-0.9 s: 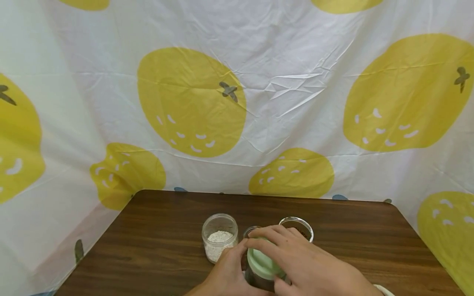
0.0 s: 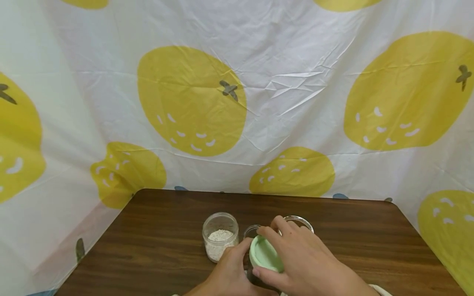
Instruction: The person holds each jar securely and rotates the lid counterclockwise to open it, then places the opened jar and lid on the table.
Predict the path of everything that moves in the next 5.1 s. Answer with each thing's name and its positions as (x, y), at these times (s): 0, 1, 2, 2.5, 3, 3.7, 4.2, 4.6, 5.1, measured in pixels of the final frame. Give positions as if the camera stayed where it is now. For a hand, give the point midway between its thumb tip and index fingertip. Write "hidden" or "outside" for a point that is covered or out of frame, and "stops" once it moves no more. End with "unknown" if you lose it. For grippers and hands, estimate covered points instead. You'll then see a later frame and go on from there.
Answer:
tall clear jar with dark contents: (260, 275) (261, 279) (249, 258) (221, 231) (190, 213) (180, 220) (183, 229) stops
light green jar lid: (267, 256) (268, 258) (279, 228) (280, 237) (278, 247) (279, 255) (278, 258) (277, 259) (275, 260)
left hand: (267, 258) (266, 258) (251, 251) (224, 226) (196, 206) (185, 212) (187, 220) stops
right hand: (250, 242) (254, 253) (263, 219) (263, 227) (261, 236) (263, 244) (262, 247) (261, 248) (258, 249)

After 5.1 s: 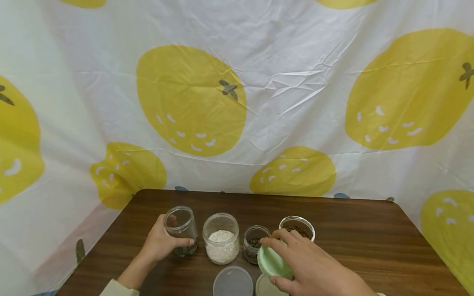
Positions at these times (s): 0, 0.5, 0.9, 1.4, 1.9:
light green jar lid: (276, 261) (249, 268) (213, 275) (192, 280) (184, 286)
left hand: (185, 222) (177, 213) (168, 204) (165, 207) (164, 208)
right hand: (259, 250) (235, 259) (202, 265) (185, 272) (177, 278)

